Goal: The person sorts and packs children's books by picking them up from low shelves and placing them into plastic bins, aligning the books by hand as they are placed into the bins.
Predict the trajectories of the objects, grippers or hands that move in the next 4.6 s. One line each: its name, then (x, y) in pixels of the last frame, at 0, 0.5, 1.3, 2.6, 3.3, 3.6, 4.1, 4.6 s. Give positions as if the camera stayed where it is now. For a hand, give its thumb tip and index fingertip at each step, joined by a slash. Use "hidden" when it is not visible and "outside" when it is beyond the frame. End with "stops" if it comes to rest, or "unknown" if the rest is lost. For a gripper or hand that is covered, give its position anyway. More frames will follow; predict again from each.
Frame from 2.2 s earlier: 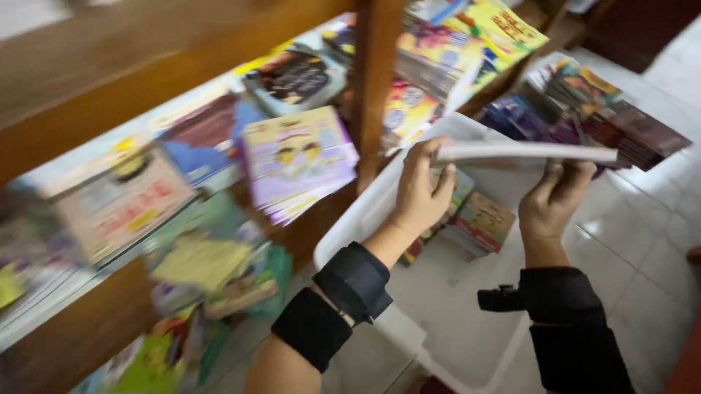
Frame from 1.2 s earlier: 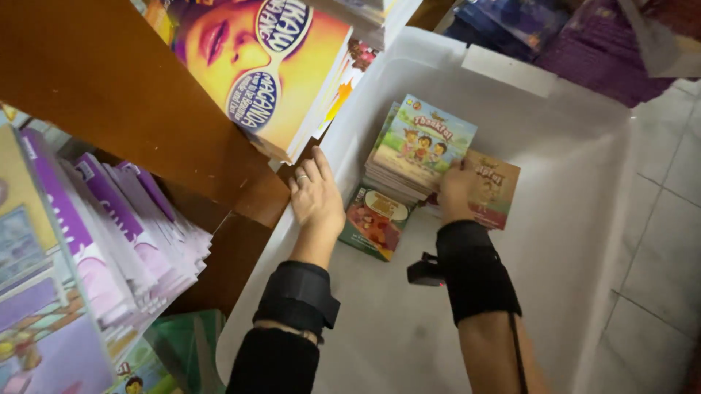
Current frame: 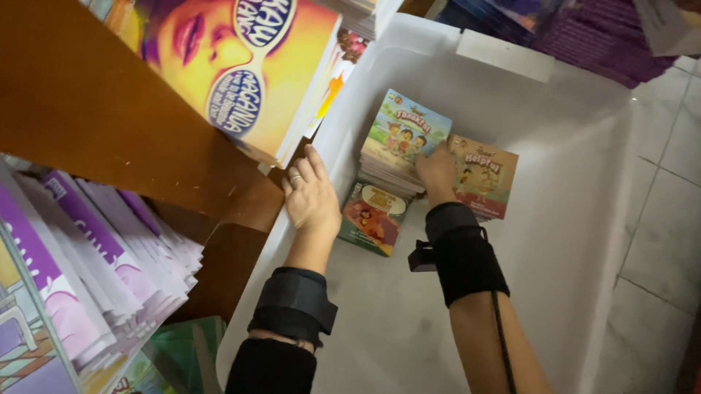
left hand: (319, 176)/(305, 146) (313, 171)/(300, 142) (369, 306)/(358, 244) (376, 373)/(377, 327) outside/(385, 356) (410, 371)/(397, 343) (493, 138)/(471, 118) outside
right hand: (424, 154)/(441, 145) (455, 159)/(456, 151) (624, 261)/(618, 222) outside outside outside outside outside

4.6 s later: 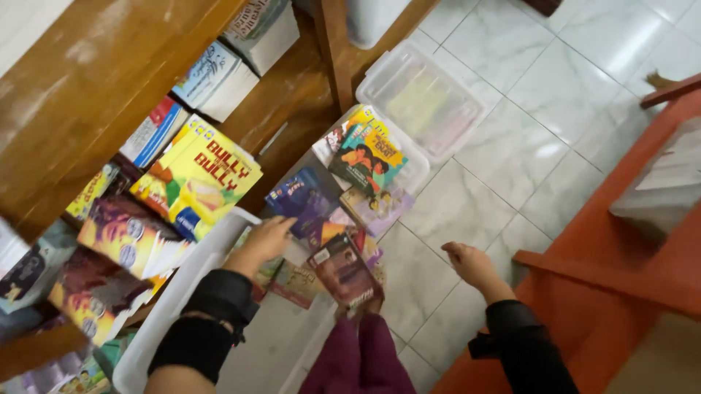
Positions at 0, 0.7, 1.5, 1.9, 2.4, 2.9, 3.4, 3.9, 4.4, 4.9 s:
stack of teal Nilalagnat si Enat books: (369, 159) (381, 165) (381, 170) (337, 167) (308, 194) (303, 188) (295, 192) (294, 197) (296, 199) (273, 225)
yellow and lilac Kind books: (378, 206) (378, 206) (378, 206) (386, 209) (382, 211) (383, 212) (415, 214) (407, 209) (396, 210) (394, 205)
left hand: (288, 239)/(294, 219) (361, 175)/(344, 151) (370, 178)/(350, 159) (327, 178)/(313, 166) (295, 204)/(283, 195) (293, 198)/(279, 189) (285, 204)/(275, 190) (286, 208)/(269, 194) (287, 213)/(267, 196) (265, 249)/(245, 234)
right hand: (449, 252)/(444, 248) (403, 201)/(410, 188) (400, 195)/(407, 182) (409, 211)/(416, 198) (410, 211)/(414, 201) (411, 215)/(416, 207) (441, 223)/(448, 215) (433, 212)/(436, 203) (421, 212)/(427, 202) (454, 224)/(454, 217)

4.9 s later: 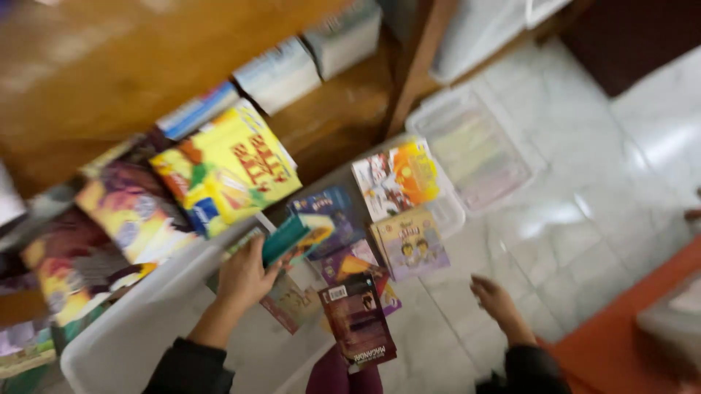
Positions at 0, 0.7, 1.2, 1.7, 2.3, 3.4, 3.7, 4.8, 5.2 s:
stack of teal Nilalagnat si Enat books: (296, 239) outside outside outside outside outside outside outside outside
left hand: (279, 261)/(263, 240) outside outside outside outside outside outside outside outside
right hand: (472, 285)/(472, 277) (472, 288)/(464, 267) (309, 343)/(307, 323) (152, 393)/(149, 369) outside outside outside outside outside

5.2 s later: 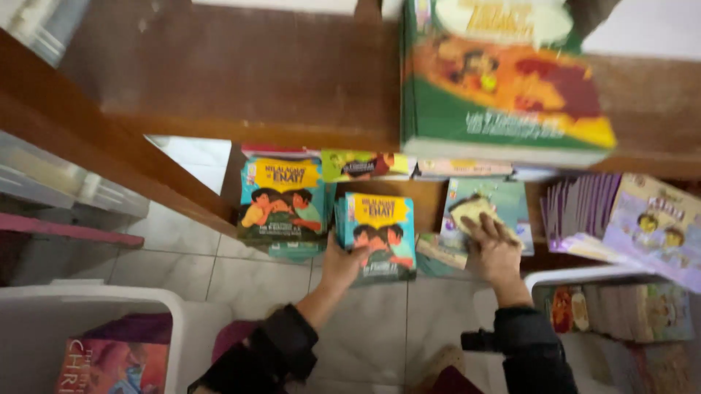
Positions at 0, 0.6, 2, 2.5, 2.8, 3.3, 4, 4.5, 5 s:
stack of teal Nilalagnat si Enat books: (378, 235) (385, 208) (389, 210) (386, 224) (386, 224) (386, 224) (386, 224) (386, 224) hidden
stack of green and orange books: (502, 77) (502, 77) (502, 77) (502, 77) (502, 77) (478, 102) (417, 257) (390, 211) (395, 196)
left hand: (367, 245)/(352, 229) (374, 214)/(357, 212) (377, 225)/(347, 187) (398, 210)/(382, 176) (411, 104)/(359, 89) (418, 123)/(380, 97) (383, 272)/(369, 250) (363, 228)/(350, 213) (370, 211)/(361, 200)
right hand: (471, 243)/(465, 217) (465, 233)/(457, 209) (463, 232)/(451, 210) (449, 230)/(453, 200) (434, 257)/(429, 235) (482, 279)/(483, 252) (455, 289)/(453, 275) (420, 238)/(422, 227) (426, 233)/(431, 218)

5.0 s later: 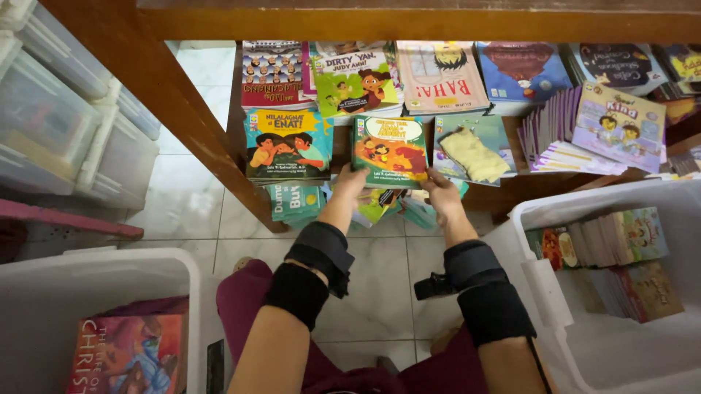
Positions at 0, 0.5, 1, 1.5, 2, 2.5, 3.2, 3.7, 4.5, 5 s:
stack of green and orange books: (391, 151) (393, 147) (395, 149) (394, 149) (394, 150) (397, 148) (409, 153) (421, 140) outside (661, 260)
left hand: (368, 169)/(358, 163) (350, 176)/(357, 162) (353, 177)/(358, 162) (354, 174)/(360, 162) (356, 175)/(363, 166) (374, 173)/(374, 165) (375, 158)/(369, 143) (386, 151)/(369, 134) outside (641, 240)/(642, 226)
right hand: (424, 181)/(427, 169) (427, 193)/(427, 178) (426, 193)/(428, 177) (425, 192)/(426, 175) (423, 195)/(429, 176) (438, 181)/(433, 176) (439, 164)/(442, 161) (461, 153)/(464, 147) outside outside

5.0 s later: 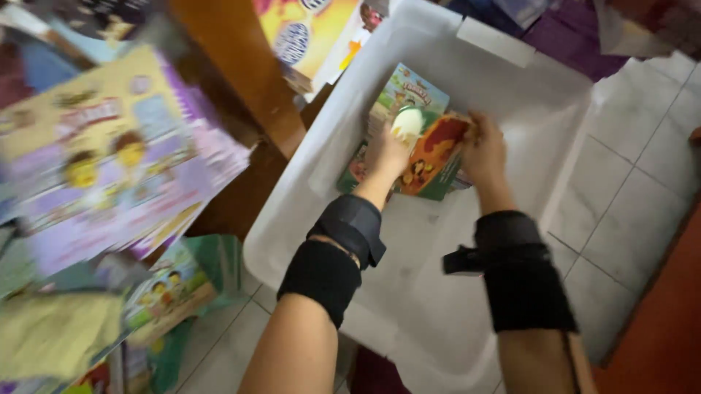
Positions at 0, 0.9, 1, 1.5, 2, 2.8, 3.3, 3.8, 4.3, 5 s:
stack of green and orange books: (425, 151) (381, 191) (386, 183) (373, 164) (371, 163) (370, 161) (373, 162) (373, 163) (373, 163) hidden
left hand: (398, 140)/(390, 120) (384, 178)/(377, 161) (380, 176)/(379, 154) (356, 182)/(333, 179) (349, 180)/(336, 178) (355, 176)/(353, 178) (363, 171)/(359, 172) (380, 110)/(358, 108) (143, 128)/(124, 38) outside
right hand: (471, 134)/(472, 112) (405, 183)/(403, 180) (408, 183)/(406, 180) (395, 180)/(395, 175) (393, 176)/(397, 174) (390, 178)/(390, 178) (390, 182)/(400, 180) (398, 114)/(396, 106) (120, 103)/(100, 55) outside

